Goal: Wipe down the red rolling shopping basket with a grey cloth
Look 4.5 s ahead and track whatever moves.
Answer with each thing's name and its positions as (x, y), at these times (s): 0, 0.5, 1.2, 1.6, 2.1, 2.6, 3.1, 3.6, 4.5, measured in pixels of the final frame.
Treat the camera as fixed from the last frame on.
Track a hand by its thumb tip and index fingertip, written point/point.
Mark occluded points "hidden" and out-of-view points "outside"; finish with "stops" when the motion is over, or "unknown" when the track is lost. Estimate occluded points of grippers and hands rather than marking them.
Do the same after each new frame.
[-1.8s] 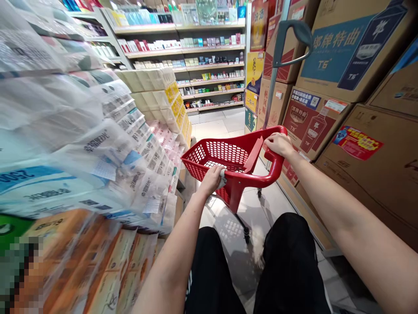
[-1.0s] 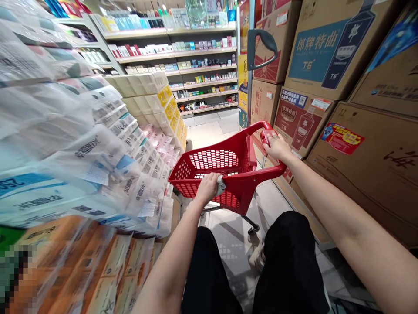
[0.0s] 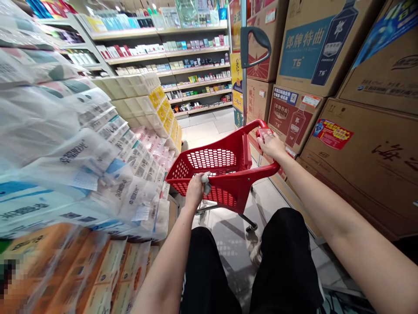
grey cloth: (206, 182) (231, 180) (208, 185) (237, 185) (239, 198) (244, 176) stops
left hand: (204, 183)/(205, 174) (227, 180)/(230, 170) (206, 185)/(203, 187) (239, 189)/(238, 184) (238, 195)/(242, 192) (236, 174)/(240, 167) (234, 172)/(239, 167) unknown
right hand: (258, 137)/(263, 134) (254, 138)/(260, 134) (255, 138)/(261, 134) (253, 140)/(261, 133) (255, 140)/(262, 134) (255, 139)/(261, 133) (256, 137)/(261, 133) (253, 147)/(246, 143) (243, 171)/(244, 167)

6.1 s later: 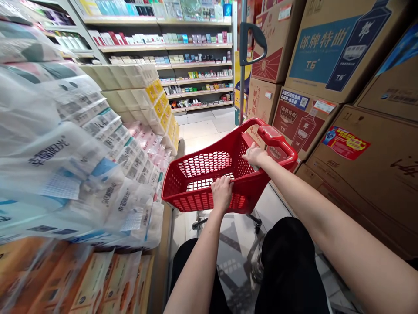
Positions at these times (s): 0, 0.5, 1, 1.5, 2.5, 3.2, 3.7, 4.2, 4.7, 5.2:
red rolling shopping basket: (217, 174) (217, 175) (216, 175) (217, 175) (217, 174) (217, 174) (215, 176) (215, 178) (213, 180) (211, 182)
grey cloth: (255, 163) (269, 161) (265, 167) (283, 175) hidden (249, 200) (257, 193) (224, 201) (248, 192) (244, 188)
left hand: (233, 182)/(231, 184) (232, 182)/(230, 183) (232, 181)/(230, 183) (231, 180)/(229, 181) (228, 181)/(231, 178) (228, 182)/(231, 178) (218, 188)/(221, 175) (209, 200)/(216, 189) (209, 204)/(215, 190) (210, 207)/(215, 192)
right hand: (244, 156)/(250, 149) (267, 157)/(266, 145) (261, 180)/(254, 167) (287, 166)/(294, 152) unknown

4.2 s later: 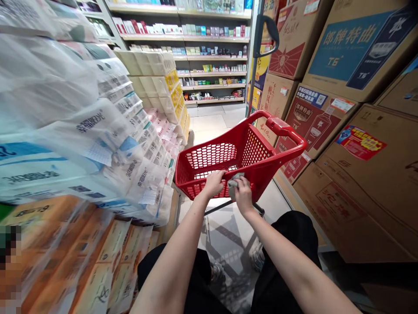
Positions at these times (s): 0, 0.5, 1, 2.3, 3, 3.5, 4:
red rolling shopping basket: (227, 163) (225, 165) (224, 166) (219, 168) (223, 167) (226, 165) (226, 165)
grey cloth: (234, 185) (258, 179) (255, 175) (226, 177) (265, 162) (260, 164) (259, 166)
left hand: (221, 183)/(227, 174) (220, 186)/(226, 175) (221, 189)/(226, 177) (202, 197)/(203, 195) (216, 196)/(215, 193) stops
right hand: (238, 185)/(236, 180) (259, 182)/(255, 178) (264, 175)/(268, 170) (229, 176)/(226, 174) (270, 154)/(273, 151) (270, 155)/(271, 153) (266, 155)/(268, 151)

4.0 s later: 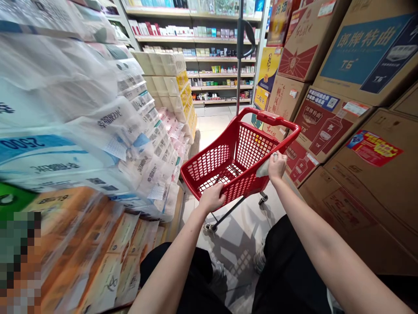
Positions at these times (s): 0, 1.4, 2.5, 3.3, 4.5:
grey cloth: (265, 167) (244, 201) (238, 202) (244, 204) (236, 191)
left hand: (223, 195)/(224, 192) (221, 189)/(224, 191) (222, 189)/(225, 192) (227, 186)/(231, 181) (212, 193)/(219, 194)
right hand: (273, 156)/(275, 152) (248, 189)/(247, 184) (242, 188)/(239, 184) (245, 192)/(242, 187) (241, 180)/(239, 172)

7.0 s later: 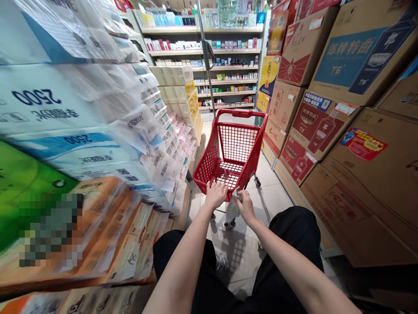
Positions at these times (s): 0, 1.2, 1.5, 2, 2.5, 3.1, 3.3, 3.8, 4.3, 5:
red rolling shopping basket: (231, 159) (227, 157) (228, 156) (228, 157) (226, 158) (222, 157) (219, 158) (218, 159) (221, 159) (223, 158)
grey cloth: (233, 208) (238, 210) (234, 205) (239, 204) (247, 193) (241, 195) (220, 212) (244, 193) (238, 205) (241, 207)
left hand: (227, 188)/(226, 191) (231, 187)/(229, 190) (231, 186)/(230, 189) (234, 184)/(233, 187) (216, 186)/(218, 186) (227, 190)/(230, 187) (225, 191)/(229, 189) (221, 191)/(226, 190) (221, 191)/(226, 190) (224, 190)/(228, 188)
right hand: (237, 196)/(236, 195) (242, 201)/(240, 199) (240, 196)/(239, 194) (243, 193)/(243, 191) (245, 186)/(241, 182) (244, 186)/(244, 187) (226, 196)/(224, 194) (252, 184)/(252, 184) (243, 195)/(242, 193) (244, 194)/(242, 191)

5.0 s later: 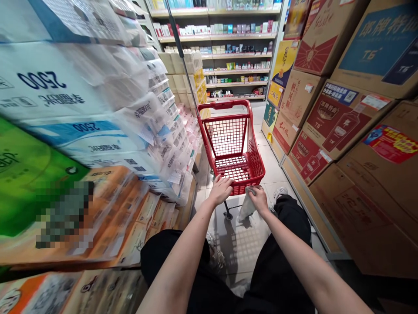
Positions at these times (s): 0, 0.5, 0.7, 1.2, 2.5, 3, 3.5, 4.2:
grey cloth: (248, 204) (251, 199) (246, 200) (246, 204) (251, 203) (241, 204) (247, 206) (252, 184)
right hand: (251, 191)/(249, 188) (255, 187)/(254, 185) (251, 189)/(251, 186) (248, 190)/(245, 187) (252, 192)/(250, 190) (241, 194)/(239, 191) (244, 193)/(239, 188) (254, 182)/(251, 177)

